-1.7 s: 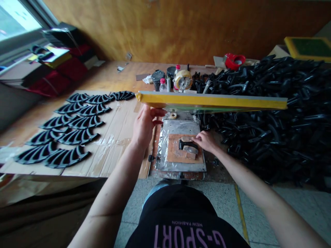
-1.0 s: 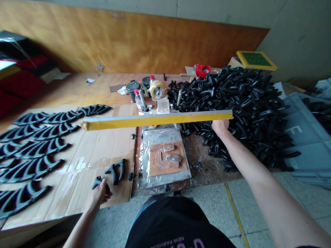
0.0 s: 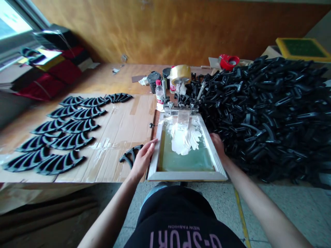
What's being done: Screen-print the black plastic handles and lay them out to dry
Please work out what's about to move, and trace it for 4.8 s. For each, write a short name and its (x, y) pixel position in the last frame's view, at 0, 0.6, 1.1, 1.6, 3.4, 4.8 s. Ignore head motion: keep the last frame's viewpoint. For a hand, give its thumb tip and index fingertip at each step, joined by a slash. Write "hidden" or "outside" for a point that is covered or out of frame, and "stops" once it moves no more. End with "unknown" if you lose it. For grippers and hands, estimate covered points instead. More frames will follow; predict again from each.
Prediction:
yellow-edged screen printing frame: (185, 146) (181, 145) (183, 145) (199, 109) (186, 145) (189, 135)
ink squeegee: (183, 118) (180, 149) (178, 139) (183, 100) stops
left hand: (154, 144)/(157, 140) (160, 152)/(158, 146) (159, 150)/(157, 144) (139, 107)/(152, 111) (150, 139)/(157, 138) (141, 127)/(154, 129)
right hand: (208, 135)/(204, 132) (185, 151)/(184, 153) (180, 144)/(178, 140) (199, 131)/(202, 133) unknown

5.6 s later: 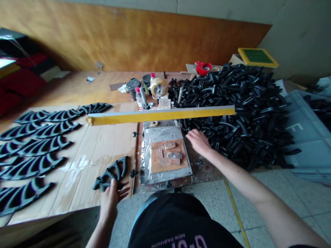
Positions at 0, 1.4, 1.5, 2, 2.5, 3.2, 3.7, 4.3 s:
yellow-edged screen printing frame: (162, 116) (162, 116) (162, 116) (162, 116) (162, 116) (162, 116) (162, 116) (171, 151)
bunch of black plastic handles: (112, 173) (108, 175) (109, 174) (103, 173) (86, 138) (77, 115) (88, 120) (88, 120)
left hand: (118, 180)/(125, 182) (113, 181)/(111, 180) (114, 180)/(111, 179) (125, 175)/(116, 170) (102, 149)/(100, 143) (95, 129)/(89, 124) unknown
right hand: (189, 141)/(186, 142) (142, 167)/(139, 168) (135, 170)/(132, 171) (123, 171)/(123, 167) (104, 151)/(106, 145) (97, 146)/(96, 141) (154, 146)/(150, 145) (189, 124)/(187, 119)

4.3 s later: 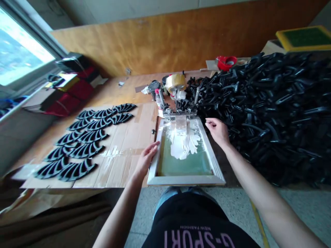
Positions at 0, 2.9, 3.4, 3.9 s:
yellow-edged screen printing frame: (184, 150) (181, 116) (181, 116) (183, 149)
black plastic handle: hidden (223, 138) (184, 150) hidden
left hand: (157, 145)/(159, 143) (148, 152)/(147, 157) (138, 129)/(142, 128) (151, 148)/(156, 146)
right hand: (204, 125)/(203, 120) (225, 140)/(222, 136) (192, 150)/(184, 146) (204, 135)/(202, 131)

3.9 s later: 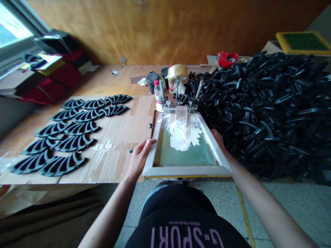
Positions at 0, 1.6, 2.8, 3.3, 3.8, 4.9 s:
yellow-edged screen printing frame: (185, 143) (199, 105) (198, 109) (183, 145) (182, 145) (199, 106)
ink squeegee: (181, 114) (181, 114) (181, 114) (181, 114) (178, 148) (179, 95)
black plastic handle: hidden (182, 144) (126, 156) stops
left hand: (151, 141)/(156, 139) (138, 111)/(151, 111) (136, 119)/(144, 121) (155, 146)/(156, 141) (160, 151)/(158, 145) (138, 113)/(150, 114)
right hand: (204, 130)/(202, 127) (191, 139)/(194, 139) (188, 146)/(183, 144) (203, 127)/(202, 121) (185, 150)/(183, 152) (189, 143)/(192, 142)

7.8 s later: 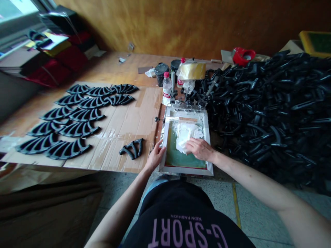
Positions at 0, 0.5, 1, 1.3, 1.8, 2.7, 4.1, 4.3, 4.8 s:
yellow-edged screen printing frame: (186, 141) (187, 141) (204, 123) (211, 104) (211, 104) (195, 140) (199, 133) (217, 100) (214, 104)
ink squeegee: (183, 143) (183, 144) (192, 91) stops
black plastic handle: hidden hidden (190, 143) (188, 141) (118, 163) (123, 155) stops
black plastic handle: hidden hidden hidden hidden hidden hidden hidden (190, 142) (150, 157)
left hand: (165, 148)/(163, 141) (165, 147)/(162, 141) (148, 111)/(161, 111) (170, 128)/(174, 128) (125, 155)/(130, 160) (156, 129)/(164, 129) (146, 119)/(162, 121) (148, 101)/(163, 101) (150, 154)/(157, 156)
right hand: (190, 146)/(188, 148) (186, 148)/(184, 148) (206, 126)/(208, 128) (191, 143)/(192, 144) (222, 144)/(217, 143) (207, 134)/(204, 131) (219, 106)/(218, 104) (198, 136)/(201, 135) (197, 143)/(195, 141)

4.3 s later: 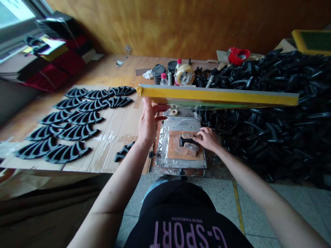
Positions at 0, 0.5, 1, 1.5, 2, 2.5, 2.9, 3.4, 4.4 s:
yellow-edged screen printing frame: (212, 99) (209, 102) (209, 102) (211, 100) (187, 141) (185, 140) (185, 140) (206, 111) (189, 99)
ink squeegee: (189, 90) (189, 90) (189, 90) (189, 90) (189, 90) (183, 145) (182, 140) (188, 92) (188, 92)
black plastic handle: (188, 141) (150, 158) (119, 161) stops
black plastic handle: hidden hidden (210, 133) (185, 142) hidden hidden hidden (190, 143) (110, 173)
left hand: (145, 101)/(160, 101) (149, 155)/(156, 156) (125, 155)/(126, 165) (144, 102)/(157, 103) (161, 146)/(160, 140) (164, 149)/(161, 143) (165, 149)/(161, 142) (144, 104)/(159, 105) (117, 167)/(127, 171)
right hand: (197, 135)/(200, 134) (195, 142)/(194, 140) (210, 135)/(211, 134) (184, 144)/(180, 139) (208, 125)/(208, 122) (189, 146)/(188, 148) (185, 145)/(184, 143) (210, 118)/(210, 121) (134, 153)/(136, 150)

